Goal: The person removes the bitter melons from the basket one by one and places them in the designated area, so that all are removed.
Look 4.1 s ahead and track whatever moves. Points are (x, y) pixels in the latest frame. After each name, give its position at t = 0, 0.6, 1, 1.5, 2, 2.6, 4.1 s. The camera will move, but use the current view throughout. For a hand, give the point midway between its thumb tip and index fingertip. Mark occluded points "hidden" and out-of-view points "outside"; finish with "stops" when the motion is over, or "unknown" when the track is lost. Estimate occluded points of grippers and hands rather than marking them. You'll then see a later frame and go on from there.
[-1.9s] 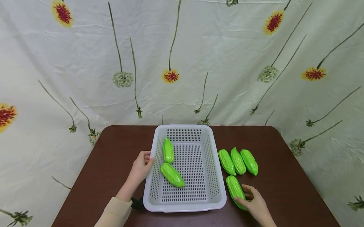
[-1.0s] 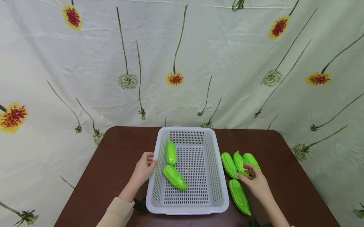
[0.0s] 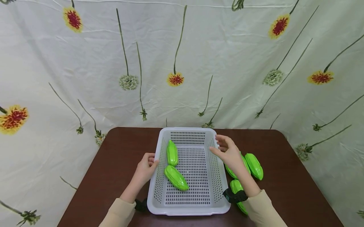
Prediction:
green bitter melon: (176, 178) (176, 178) (176, 178) (176, 178) (176, 177) (176, 177) (182, 162)
right hand: (206, 142) (180, 147) (169, 157) (165, 167) (165, 173) (166, 177) (173, 160)

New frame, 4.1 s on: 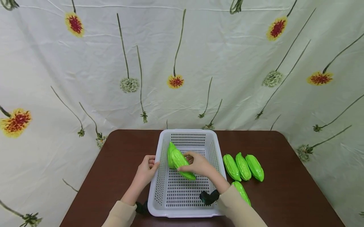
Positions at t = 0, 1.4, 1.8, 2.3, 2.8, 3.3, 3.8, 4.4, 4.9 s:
green bitter melon: (183, 164) (238, 153) (252, 165) (257, 178) (256, 190) (256, 198) stops
right hand: (174, 162) (231, 149) (244, 160) (248, 173) (247, 184) (245, 191) (245, 192) (247, 188) (248, 168)

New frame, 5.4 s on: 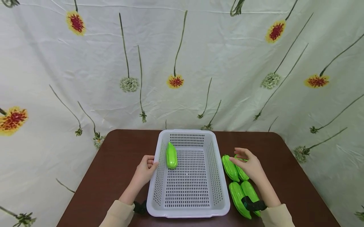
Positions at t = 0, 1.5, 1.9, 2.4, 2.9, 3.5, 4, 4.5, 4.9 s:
green bitter melon: (172, 156) (172, 156) (172, 156) (172, 155) (171, 155) (174, 153) (183, 144) (203, 140) (228, 143)
right hand: (225, 152) (171, 147) (166, 151) (165, 155) (165, 156) (168, 153) (179, 146) (199, 141) (223, 144)

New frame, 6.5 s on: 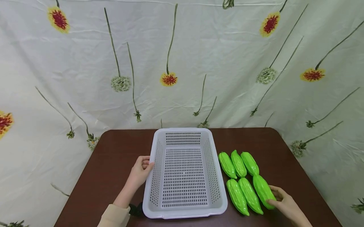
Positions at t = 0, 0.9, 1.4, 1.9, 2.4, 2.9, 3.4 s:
right hand: (258, 191) (256, 195) (257, 194) (257, 186) (247, 170) (231, 158) (219, 152)

